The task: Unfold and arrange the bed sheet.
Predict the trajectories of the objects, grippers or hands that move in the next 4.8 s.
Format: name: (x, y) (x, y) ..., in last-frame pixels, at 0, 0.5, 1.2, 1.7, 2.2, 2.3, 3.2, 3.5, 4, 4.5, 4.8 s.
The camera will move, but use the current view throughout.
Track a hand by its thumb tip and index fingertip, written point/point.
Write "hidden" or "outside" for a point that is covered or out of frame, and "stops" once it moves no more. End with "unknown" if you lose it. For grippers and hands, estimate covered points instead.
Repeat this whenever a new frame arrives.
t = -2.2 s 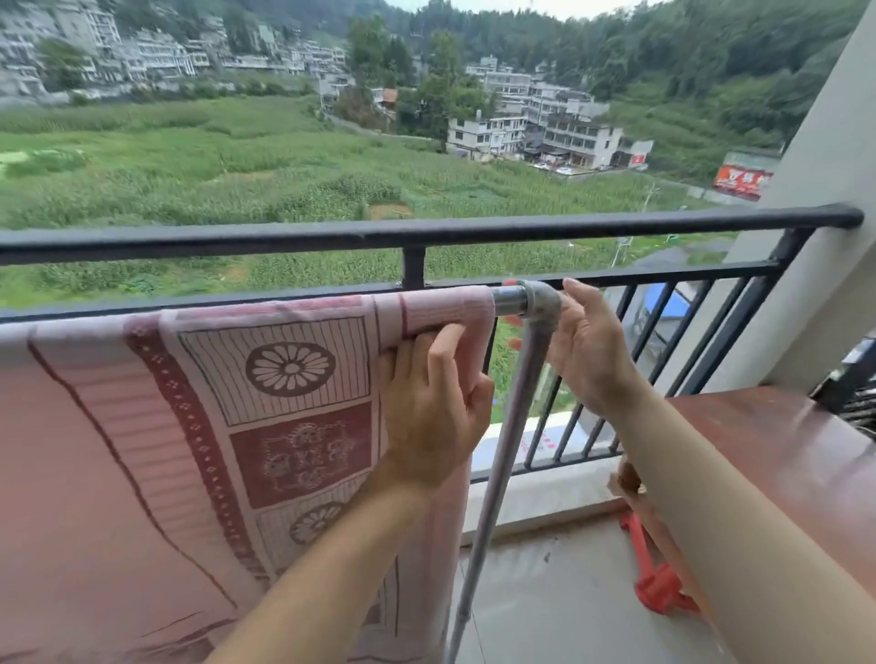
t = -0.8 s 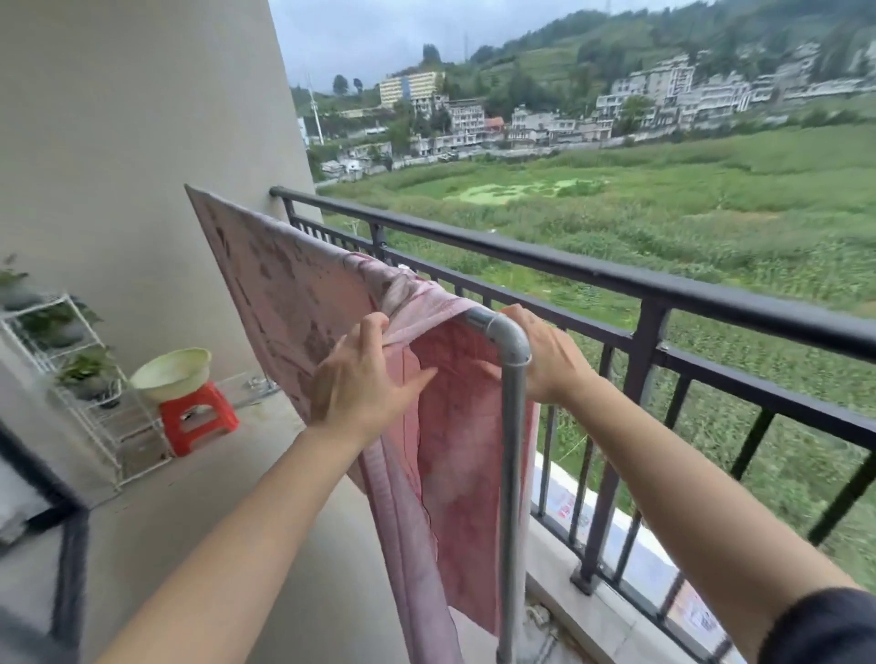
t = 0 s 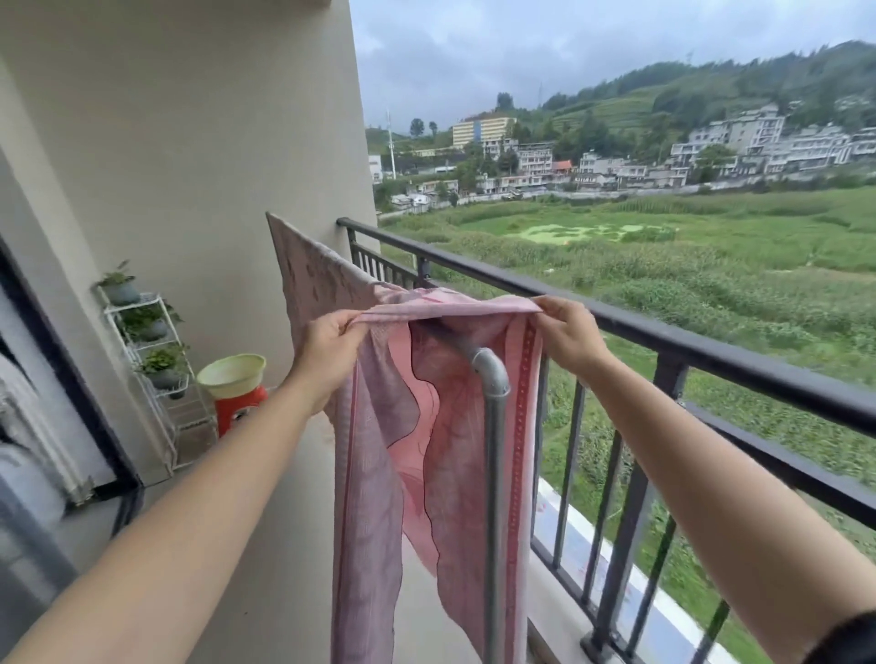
pink patterned bed sheet: (397, 397) (414, 381) (367, 353) (375, 353) (382, 346) (385, 351) (437, 413) (428, 435) (420, 414) (428, 432) (431, 440)
left hand: (366, 323)/(380, 318) (372, 286)/(368, 315) (365, 311)/(356, 313) (365, 331)/(367, 326) (392, 303)/(362, 283) (390, 328)/(358, 289) (440, 318)/(436, 303) (467, 399)/(452, 392) (480, 404)/(458, 429) (478, 335)/(477, 314) (466, 334)/(463, 326)
right hand: (532, 314)/(515, 311) (486, 267)/(476, 289) (429, 331)/(432, 333) (449, 324)/(448, 325) (443, 272)/(465, 239) (447, 302)/(470, 251) (520, 313)/(494, 291) (548, 411)/(540, 402) (568, 372)/(567, 396) (539, 406)/(530, 392) (514, 392)/(518, 393)

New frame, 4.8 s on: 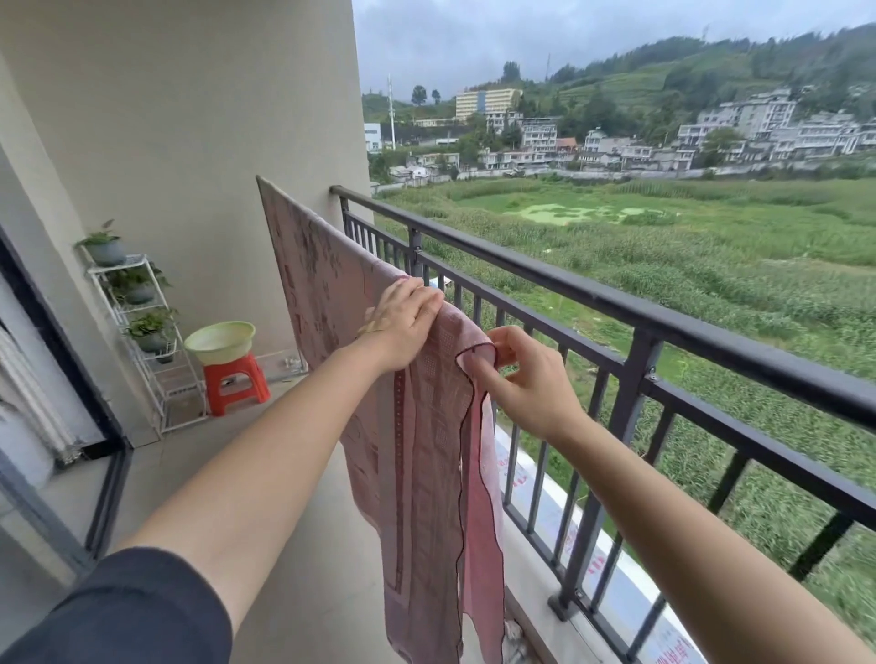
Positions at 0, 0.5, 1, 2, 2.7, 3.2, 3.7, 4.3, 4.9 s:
pink patterned bed sheet: (397, 397) (367, 383) (326, 371) (330, 317) (310, 290) (296, 263) (290, 250) (286, 238) (277, 225)
left hand: (436, 295)/(437, 289) (413, 296)/(419, 280) (377, 309)/(396, 276) (326, 228)/(340, 230) (291, 218)/(303, 205) (282, 194)/(294, 199) (272, 188)/(283, 188) (256, 180)/(256, 184) (254, 173)/(256, 178)
right hand: (477, 351)/(482, 353) (430, 307)/(458, 291) (408, 304)/(429, 294) (336, 244)/(362, 257) (305, 224)/(327, 220) (288, 198)/(297, 209) (269, 187)/(285, 197) (263, 175)/(272, 186) (254, 177)/(264, 180)

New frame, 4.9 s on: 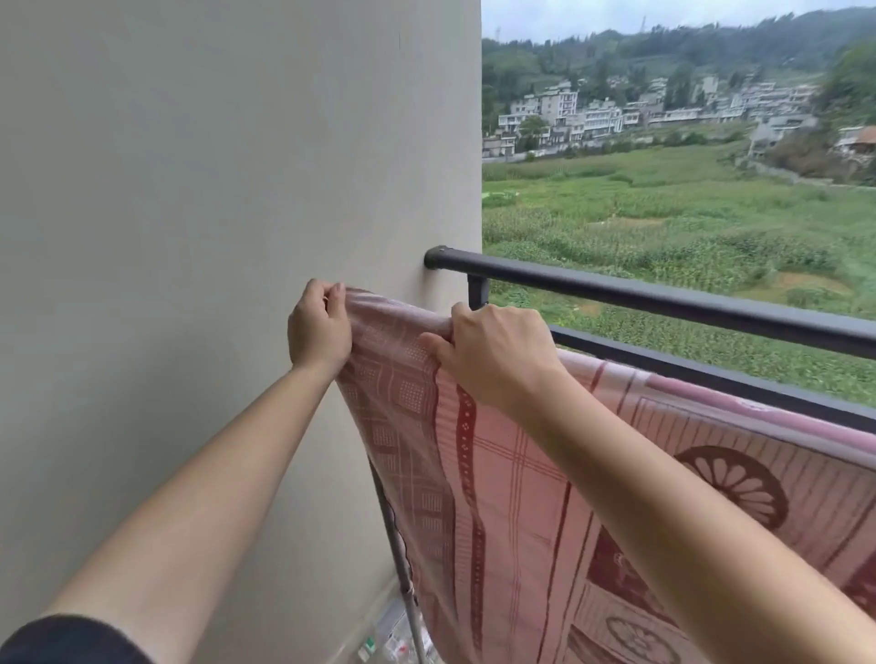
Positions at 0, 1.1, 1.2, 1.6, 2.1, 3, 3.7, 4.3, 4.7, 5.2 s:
pink patterned bed sheet: (575, 520) (619, 592) (631, 598) outside outside hidden hidden hidden hidden hidden
left hand: (333, 284)/(335, 302) (331, 342)/(342, 377) (327, 352)/(332, 372) (541, 379)/(543, 329) (791, 590)/(771, 480) unknown
right hand: (422, 326)/(463, 326) (536, 374)/(603, 373) (542, 382)/(604, 368) (734, 448)/(867, 398) outside unknown

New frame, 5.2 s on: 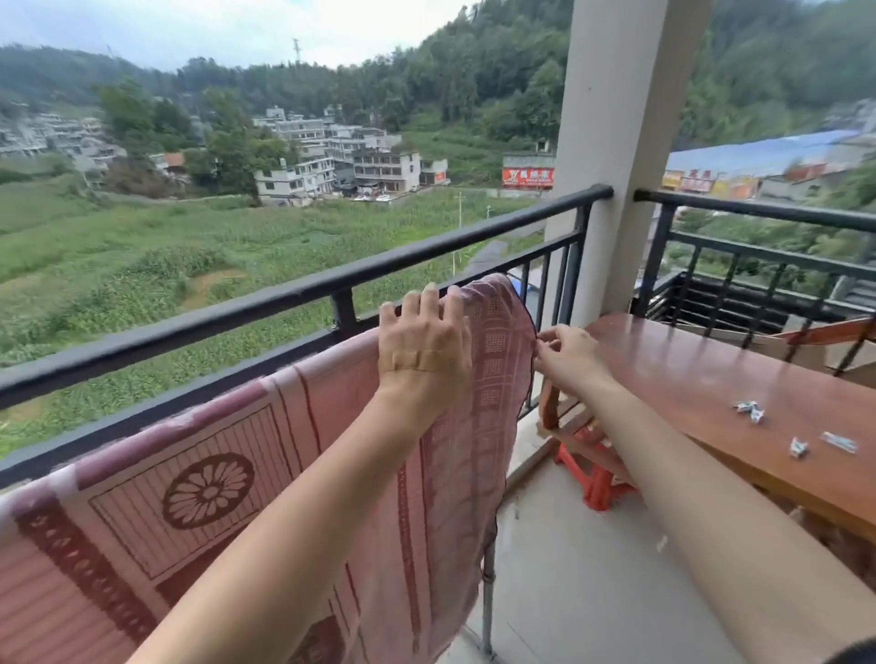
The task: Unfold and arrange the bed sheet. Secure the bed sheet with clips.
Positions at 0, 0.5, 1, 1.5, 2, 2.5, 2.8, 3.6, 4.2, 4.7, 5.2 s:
pink patterned bed sheet: (322, 500) (459, 388) (459, 388) (459, 388) (459, 388) (459, 388) (459, 388) (435, 424) (417, 388) (446, 380) (416, 418)
pale grey plastic clip: (798, 448) (798, 448) (798, 448) (798, 448) (792, 424) (700, 359) (625, 371) (489, 384) (441, 399) (448, 398) (448, 412)
left hand: (459, 317)/(446, 294) (679, 370)/(660, 341) (762, 377)/(747, 356) (736, 399)/(727, 390) (711, 410)/(698, 406) (680, 381)/(653, 381) (626, 412)/(598, 404) (493, 416)/(485, 425) (489, 420)/(472, 420) (487, 410)/(500, 410) (460, 418)/(483, 456)
right hand: (537, 341)/(533, 342) (748, 417)/(753, 402) (857, 424)/(860, 418) (806, 430)/(814, 435) (790, 418)/(796, 423) (699, 363)/(691, 358) (629, 368)/(619, 368) (505, 380)/(490, 375) (462, 384)/(449, 382) (467, 381)/(459, 376) (470, 386)/(454, 391)

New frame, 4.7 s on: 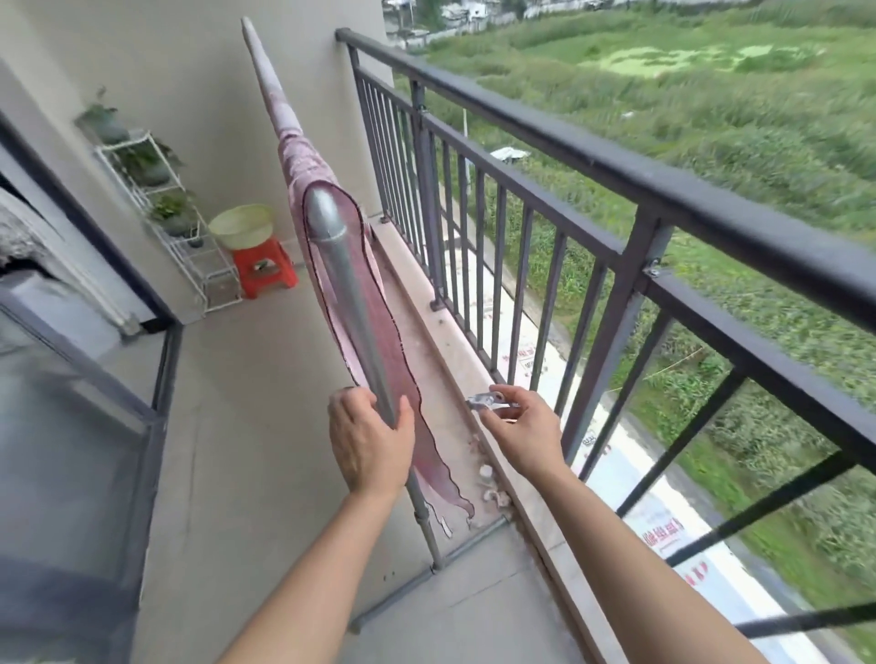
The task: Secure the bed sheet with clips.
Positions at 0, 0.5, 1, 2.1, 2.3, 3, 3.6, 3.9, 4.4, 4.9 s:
pink patterned bed sheet: (322, 260) (331, 265) (342, 267) (191, 216) (204, 219) (313, 238) (323, 237) (322, 237) outside outside
pale grey plastic clip: (487, 401) (478, 407) (471, 368) (448, 328) (460, 341) (474, 383) (386, 358) stops
left hand: (402, 403)/(372, 398) (402, 368)/(343, 375) (378, 413)/(374, 416) (321, 160)/(328, 173) (347, 216)/(357, 220) (374, 379)/(371, 385) (396, 402)/(382, 402) (393, 392)/(380, 404) (431, 446)/(427, 438) (541, 645)/(561, 587)
right hand: (482, 409)/(486, 393) (472, 411)/(479, 396) (471, 369)/(486, 367) (439, 341)/(463, 331) (451, 349)/(474, 343) (465, 400)/(485, 393) (389, 379)/(400, 374) (369, 382)/(402, 361) (511, 430)/(550, 398) outside

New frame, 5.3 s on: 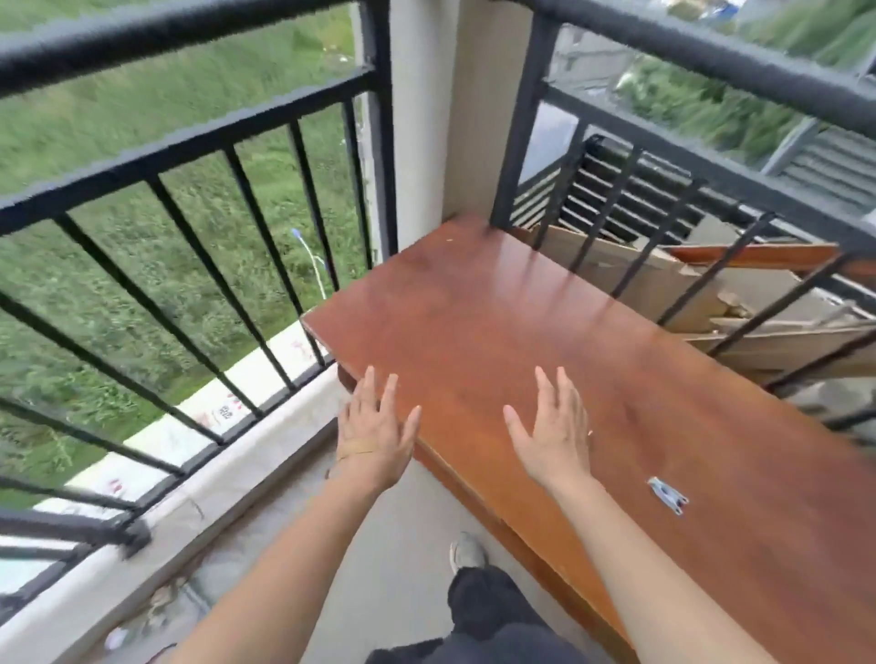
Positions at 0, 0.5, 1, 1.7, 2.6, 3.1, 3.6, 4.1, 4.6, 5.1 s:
pink patterned bed sheet: (247, 598) (247, 598) (247, 598) (247, 598) hidden outside outside outside outside outside
pale grey plastic clip: (668, 494) (668, 494) (645, 489) (261, 438) (17, 649) outside outside outside (54, 652) outside
left hand: (417, 408)/(392, 376) (514, 458)/(496, 429) (515, 478)/(499, 451) (183, 618)/(150, 623) outside outside outside outside outside outside
right hand: (511, 405)/(542, 369) (578, 471)/(604, 449) (648, 502)/(656, 483) (273, 446)/(278, 436) (53, 642)/(53, 617) outside outside outside/(80, 647) (68, 644)/(92, 625) outside/(7, 656)

